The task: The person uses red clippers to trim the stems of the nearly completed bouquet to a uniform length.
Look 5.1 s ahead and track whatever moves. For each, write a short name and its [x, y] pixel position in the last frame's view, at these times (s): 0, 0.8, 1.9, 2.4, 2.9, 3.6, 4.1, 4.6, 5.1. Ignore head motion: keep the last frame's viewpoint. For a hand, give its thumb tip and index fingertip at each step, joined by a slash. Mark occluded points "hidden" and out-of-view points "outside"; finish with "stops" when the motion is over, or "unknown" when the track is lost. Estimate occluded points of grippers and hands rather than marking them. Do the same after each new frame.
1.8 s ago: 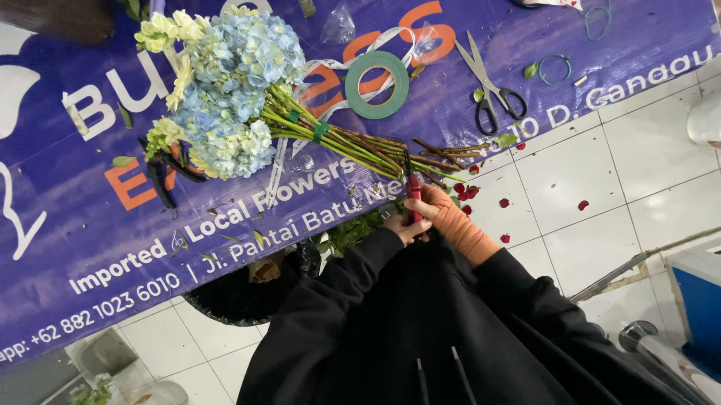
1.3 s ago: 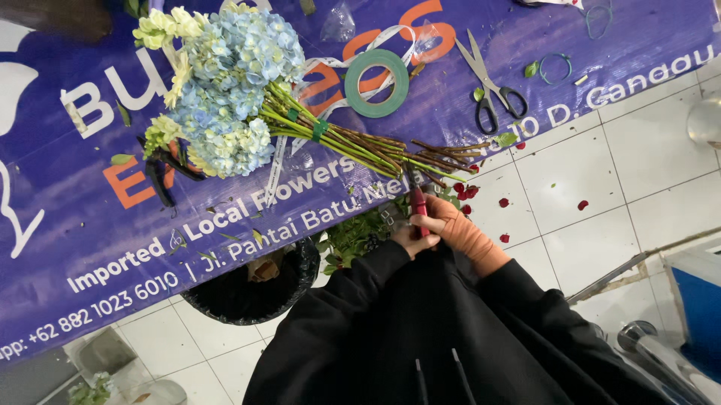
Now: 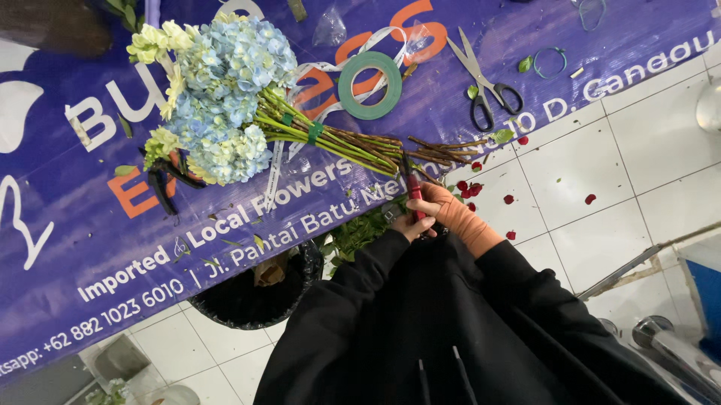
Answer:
red clippers: [413, 194] [421, 189] [464, 166] [467, 178] [510, 139] [481, 112] [483, 93] stops
bunch of cut stem ends: [442, 152] [442, 152] [415, 172] [418, 175] [349, 271] [243, 291] hidden hidden hidden
left hand: [441, 223]/[435, 223] [443, 227]/[437, 222] [433, 158]/[398, 178] [429, 159]/[401, 173] [355, 254]/[354, 264] [275, 288]/[250, 298] [332, 142]/[314, 157] [319, 114]/[308, 118] [318, 119]/[307, 123]
right hand: [404, 207]/[408, 202] [411, 212]/[415, 195] [457, 166]/[448, 166] [461, 173]/[469, 186] [496, 146]/[497, 129] [455, 128]/[462, 111] [382, 179]/[378, 147] [389, 177]/[384, 147] [392, 173]/[387, 145]

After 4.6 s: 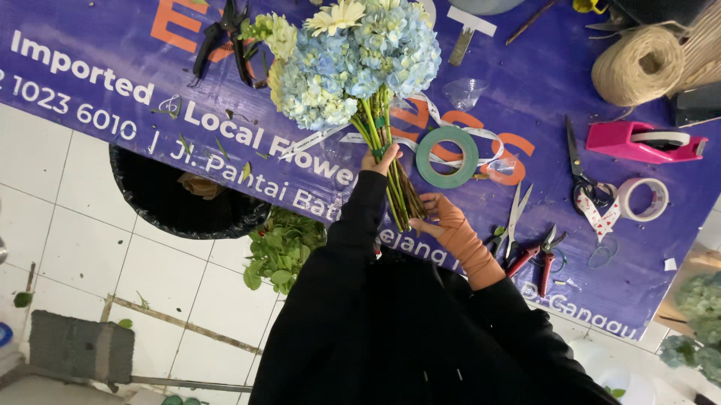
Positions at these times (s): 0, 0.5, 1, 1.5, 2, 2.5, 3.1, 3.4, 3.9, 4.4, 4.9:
green floral tape roll: [446, 156] [446, 156] [446, 156] [446, 156] [448, 155] [456, 163] [442, 218] [441, 226] [435, 194] [442, 129] [434, 108]
left hand: [408, 137]/[392, 127] [403, 139]/[388, 129] [386, 129]/[343, 116] [390, 126]/[347, 110] [384, 180]/[367, 165] [367, 219]/[371, 227] [407, 211]/[399, 203] [403, 211]/[398, 208] [389, 184]/[388, 187] [351, 148]/[348, 147] [341, 132]/[338, 134]
right hand: [407, 230]/[420, 203] [410, 228]/[422, 203] [403, 230]/[414, 186] [403, 229]/[413, 185] [456, 171]/[483, 163] [473, 186]/[487, 174] [451, 239]/[456, 221] [441, 246]/[441, 229] [450, 229]/[453, 209] [432, 152]/[456, 143] [419, 115]/[456, 117]

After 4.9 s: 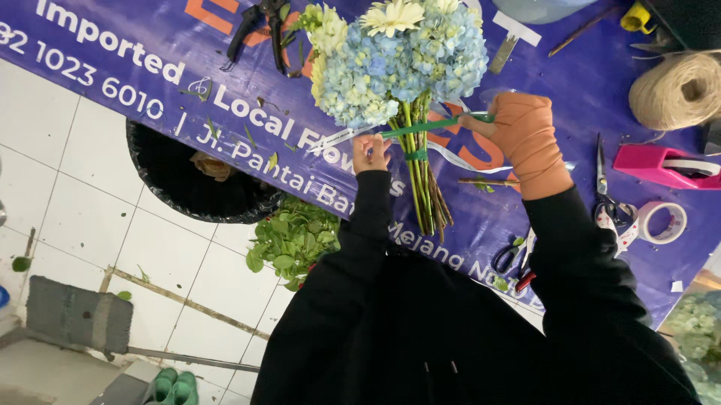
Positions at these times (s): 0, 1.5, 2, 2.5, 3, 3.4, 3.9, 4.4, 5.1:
blue hydrangea bouquet: [403, 94] [408, 95] [407, 92] [400, 84] [383, 74] [382, 74] [373, 73] [367, 70] [371, 78]
green floral tape roll: [475, 119] [468, 112] [457, 114] [453, 120] [427, 136] [435, 141] [404, 146] [395, 126] hidden
left hand: [377, 134]/[373, 135] [406, 128]/[395, 133] [440, 136]/[397, 126] [423, 135]/[394, 127] [393, 132]/[378, 131] [383, 131]/[369, 135] [370, 135]/[363, 137] [365, 131]/[367, 131] [383, 138]/[372, 133]
right hand: [460, 125]/[496, 130] [448, 120]/[486, 107] [438, 124]/[473, 109] [431, 130]/[462, 129] [436, 130]/[435, 128] [421, 142]/[439, 141] [384, 140]/[409, 143] [377, 133]/[403, 111] [393, 113]/[390, 130]

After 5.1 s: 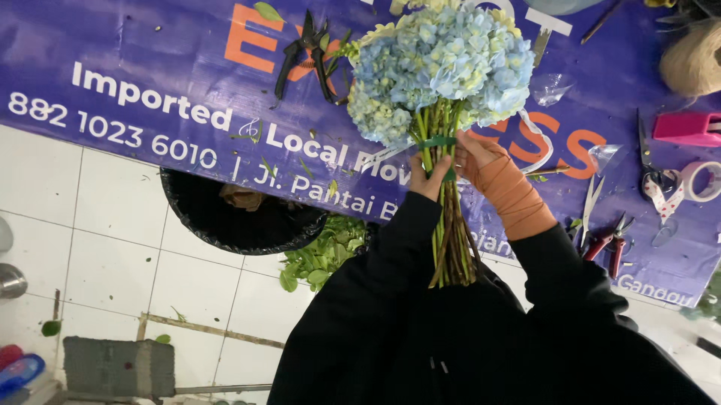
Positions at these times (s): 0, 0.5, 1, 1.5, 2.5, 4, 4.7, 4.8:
blue hydrangea bouquet: [439, 104] [435, 108] [430, 108] [432, 106] [425, 107] [445, 111] [461, 123] [458, 124]
green floral tape roll: hidden hidden hidden [469, 164] hidden [484, 158] [508, 244] [488, 230]
left hand: [458, 158]/[434, 152] [453, 160]/[436, 157] [450, 160]/[435, 157] [448, 162]/[433, 157] [441, 156]/[430, 154] [468, 166]/[437, 148] [487, 173]/[447, 156] [489, 175]/[447, 157]
right hand: [458, 132]/[452, 146] [451, 128]/[448, 143] [442, 145]/[438, 141] [480, 156]/[479, 157] [430, 156]/[429, 153] [473, 159]/[497, 152] [475, 213]/[474, 214] [439, 223]/[439, 221]

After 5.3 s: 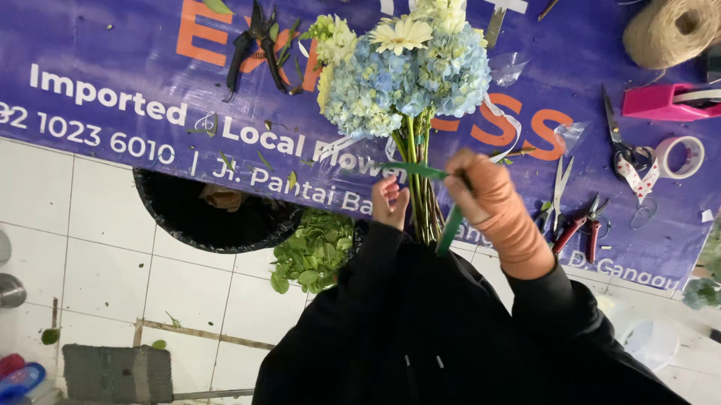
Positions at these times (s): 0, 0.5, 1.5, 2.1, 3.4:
green floral tape roll: [452, 225] [479, 220] [494, 240] [511, 167] [515, 135]
left hand: [408, 188]/[392, 177] [487, 230]/[480, 238] [485, 261]/[479, 254] [550, 198]/[516, 183] [520, 156]/[515, 141]
right hand: [446, 188]/[447, 185] [506, 201]/[512, 191] [581, 207]/[600, 183] [521, 297]/[494, 277] [561, 223]/[540, 206]

